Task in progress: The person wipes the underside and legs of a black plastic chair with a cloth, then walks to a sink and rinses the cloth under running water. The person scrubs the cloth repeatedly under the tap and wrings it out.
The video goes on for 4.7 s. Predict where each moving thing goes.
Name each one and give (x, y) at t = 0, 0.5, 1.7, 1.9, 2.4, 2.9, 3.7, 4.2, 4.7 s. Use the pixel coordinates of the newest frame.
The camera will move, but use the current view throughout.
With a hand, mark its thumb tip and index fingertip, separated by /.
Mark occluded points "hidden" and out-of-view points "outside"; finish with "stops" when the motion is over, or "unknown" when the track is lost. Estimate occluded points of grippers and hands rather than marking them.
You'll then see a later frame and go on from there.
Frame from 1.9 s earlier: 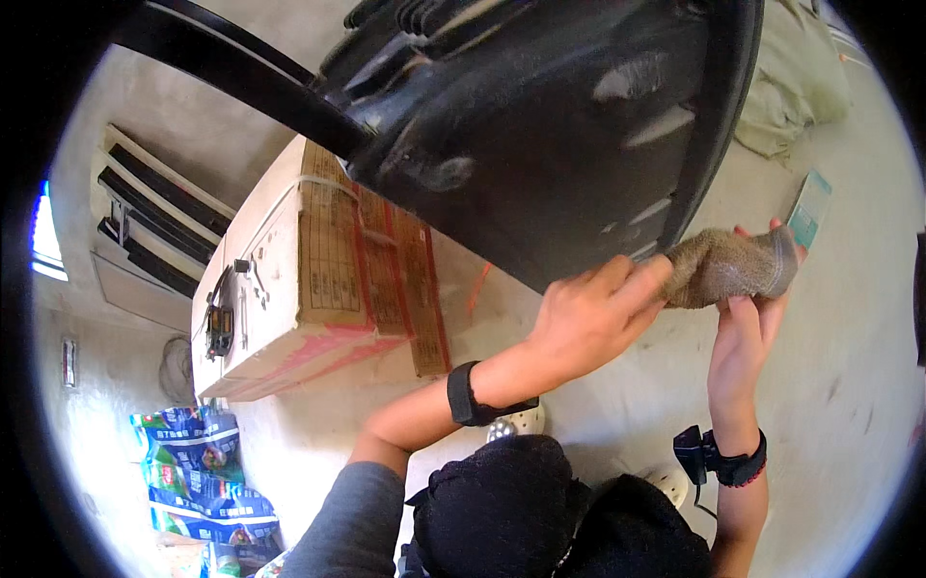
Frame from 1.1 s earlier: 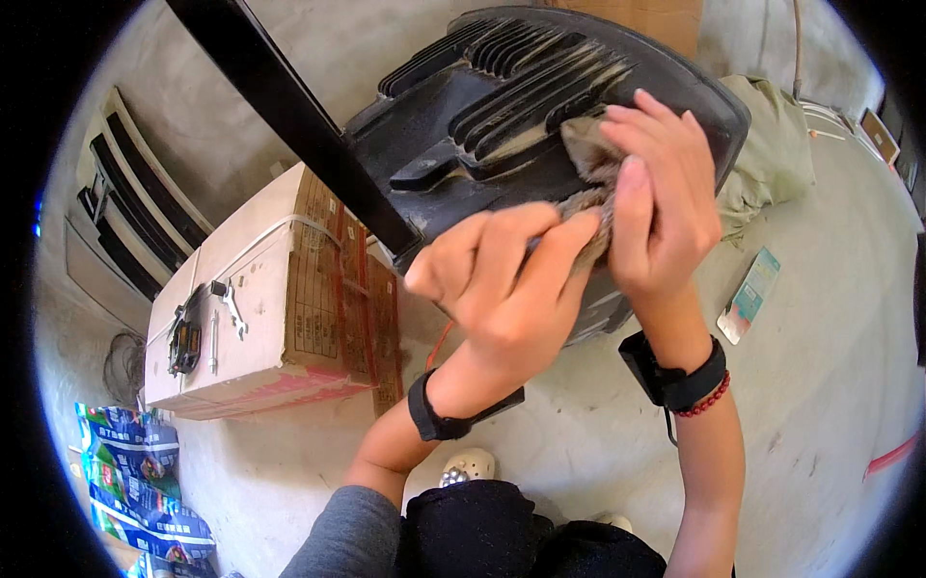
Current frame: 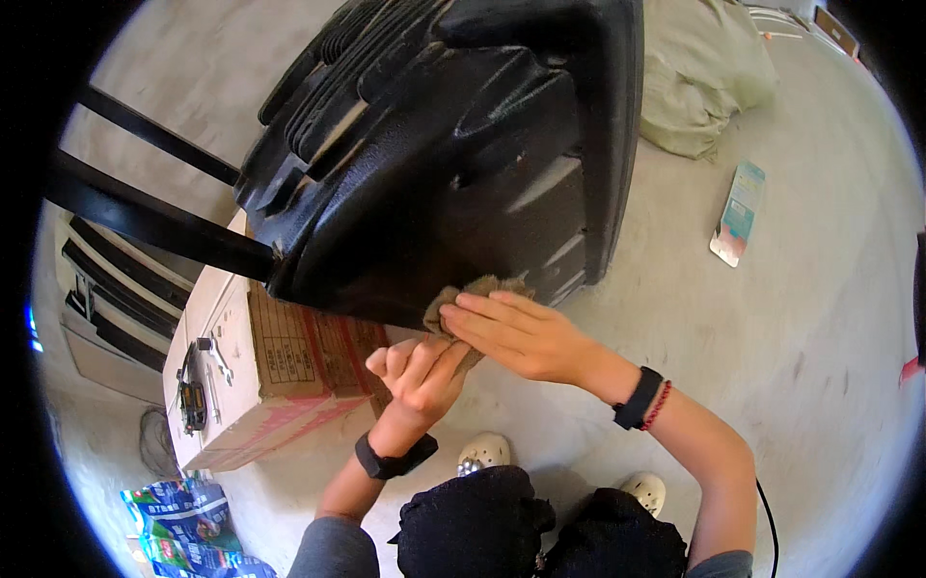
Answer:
brown-grey cleaning cloth: (470, 311) (493, 160) (609, 180) (619, 218) (626, 237) (634, 261) (549, 207) (508, 235) (540, 226)
left hand: (454, 357)/(459, 345) (462, 227)/(478, 196) (577, 187)/(599, 181) (599, 221)/(608, 220) (597, 283)/(598, 273) (600, 284)/(615, 270) (501, 235)/(509, 219) (459, 264)/(472, 244) (493, 262)/(515, 241)
right hand: (490, 344)/(455, 324) (530, 208)/(519, 147) (596, 204)/(627, 171) (600, 234)/(622, 207) (596, 282)/(603, 269) (620, 286)/(645, 247) (557, 223)/(573, 166) (523, 247)/(525, 202) (559, 246)/(573, 197)

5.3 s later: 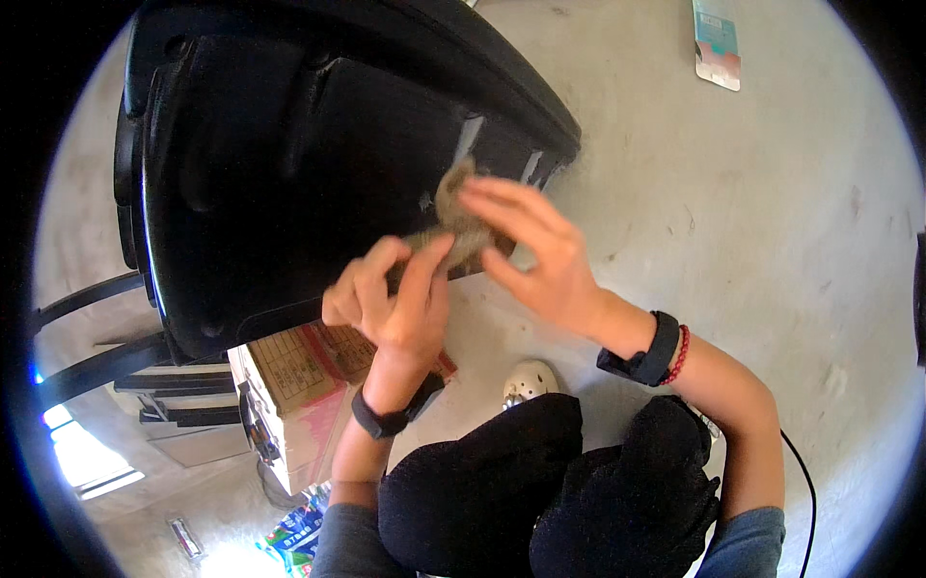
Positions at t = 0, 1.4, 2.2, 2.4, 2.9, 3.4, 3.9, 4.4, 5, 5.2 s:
brown-grey cleaning cloth: (463, 224) (517, 222) (534, 185) (530, 193) (509, 250) (536, 185) (531, 198) (517, 261) (538, 211) (506, 278)
left hand: (431, 260)/(440, 242) (483, 217)/(494, 199) (504, 202)/(513, 192) (503, 210)/(509, 203) (489, 262)/(495, 258) (512, 205)/(522, 197) (506, 214)/(512, 207) (494, 264)/(499, 260) (516, 225)/(518, 223) (487, 276)/(490, 272)
right hand: (490, 246)/(473, 198) (519, 223)/(523, 190) (538, 199)/(538, 154) (536, 207)/(530, 166) (518, 263)/(508, 232) (540, 198)/(539, 161) (535, 210)/(528, 179) (517, 267)/(516, 239) (528, 223)/(529, 199) (500, 278)/(495, 256)

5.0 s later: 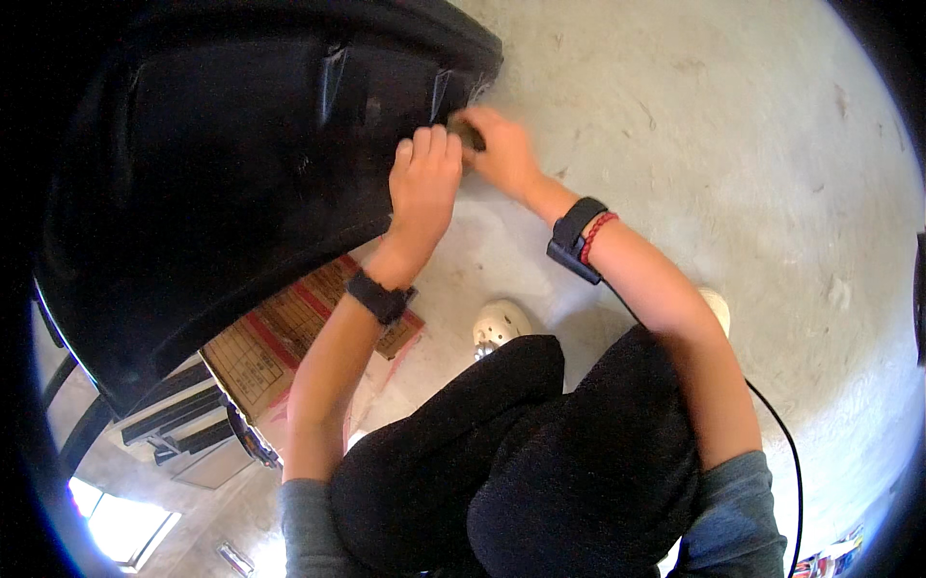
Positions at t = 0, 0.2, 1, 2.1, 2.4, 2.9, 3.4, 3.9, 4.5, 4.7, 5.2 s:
brown-grey cleaning cloth: (466, 137) (446, 219) (501, 267) (428, 214) (243, 198) hidden (283, 76) (418, 81) (472, 99) (491, 165) (100, 246)
left hand: (443, 158)/(444, 155) (424, 222)/(426, 217) (465, 263)/(451, 245) (424, 217)/(435, 162) (275, 236)/(223, 188) unknown
right hand: (459, 153)/(455, 127) (441, 220)/(431, 197) (559, 270)/(551, 237) (470, 253)/(401, 200) (312, 215)/(220, 215) unknown

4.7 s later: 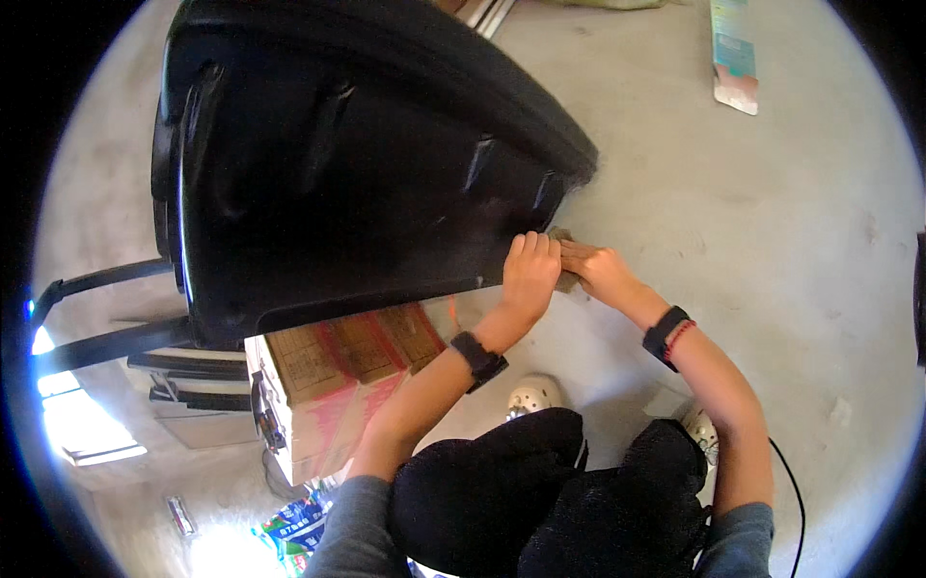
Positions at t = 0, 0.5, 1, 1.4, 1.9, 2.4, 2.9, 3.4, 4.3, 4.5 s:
brown-grey cleaning cloth: (566, 260) (283, 208) (508, 236) (539, 286) (332, 279) (472, 273) (493, 309) (281, 300) (506, 306) (482, 311)
left hand: (548, 257)/(549, 253) (260, 244)/(228, 221) (497, 252)/(499, 242) (528, 296)/(527, 291) (319, 279)/(277, 235) (455, 302)/(465, 289) (473, 336)/(480, 317) (304, 349)/(279, 333) (491, 324)/(502, 313) (468, 331)/(477, 322)
right hand: (581, 270)/(557, 257) (314, 236)/(292, 226) (530, 257)/(511, 244) (560, 296)/(541, 289) (369, 261)/(333, 239) (496, 288)/(476, 281) (517, 315)/(495, 308) (308, 323)/(287, 319) (528, 315)/(512, 300) (506, 320)/(482, 303)

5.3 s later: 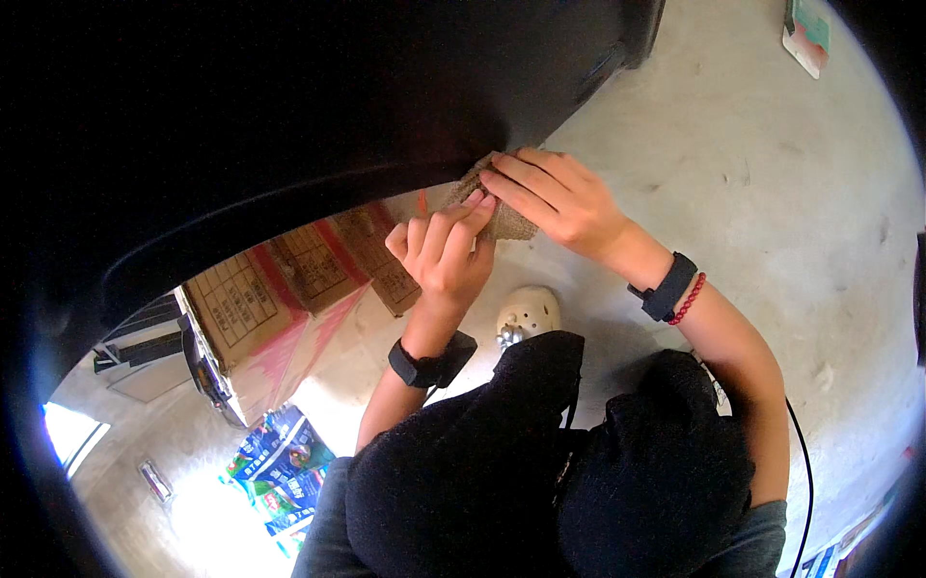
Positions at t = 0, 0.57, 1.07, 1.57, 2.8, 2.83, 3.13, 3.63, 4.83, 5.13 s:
brown-grey cleaning cloth: (492, 199) (499, 202) (534, 230) (501, 192) (632, 195) (635, 183) (650, 65) (624, 68) (742, 232) (719, 247)
left hand: (473, 223)/(487, 203) (481, 223)/(491, 204) (519, 219)/(518, 219) (475, 186)/(489, 179) (620, 166)/(612, 169) (618, 150)/(610, 156) (612, 42)/(614, 51) (596, 66)/(600, 74) (713, 249)/(740, 202) (687, 262)/(707, 210)
right hand: (521, 203)/(495, 174) (526, 205)/(500, 178) (538, 219)/(542, 196) (530, 162)/(527, 161) (655, 196)/(647, 183) (659, 184)/(650, 169) (671, 69)/(672, 55) (633, 63)/(646, 64) (750, 240)/(749, 203) (740, 276)/(737, 234)

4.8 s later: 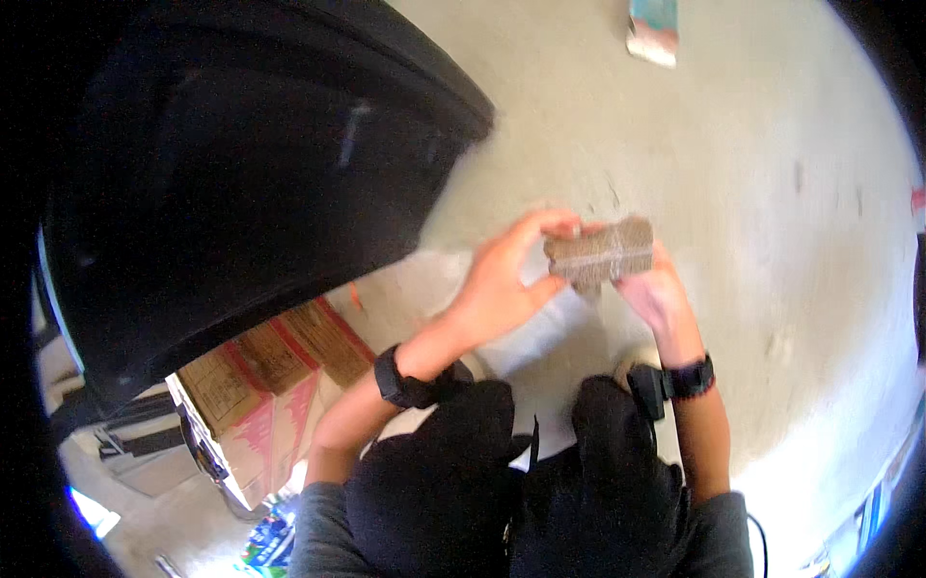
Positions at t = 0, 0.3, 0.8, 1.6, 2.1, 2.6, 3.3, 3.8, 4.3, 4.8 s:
brown-grey cleaning cloth: (599, 254) (578, 276) (581, 270) (700, 175) (742, 520) hidden hidden hidden hidden (160, 76)
left hand: (566, 281)/(577, 231) (548, 300)/(561, 247) (551, 293)/(561, 241) (665, 195)/(671, 161) outside/(706, 546) unknown
right hand: (617, 258)/(612, 224) (603, 295)/(597, 258) (606, 296)/(604, 248) (714, 186)/(712, 149) (733, 525)/(748, 455) unknown

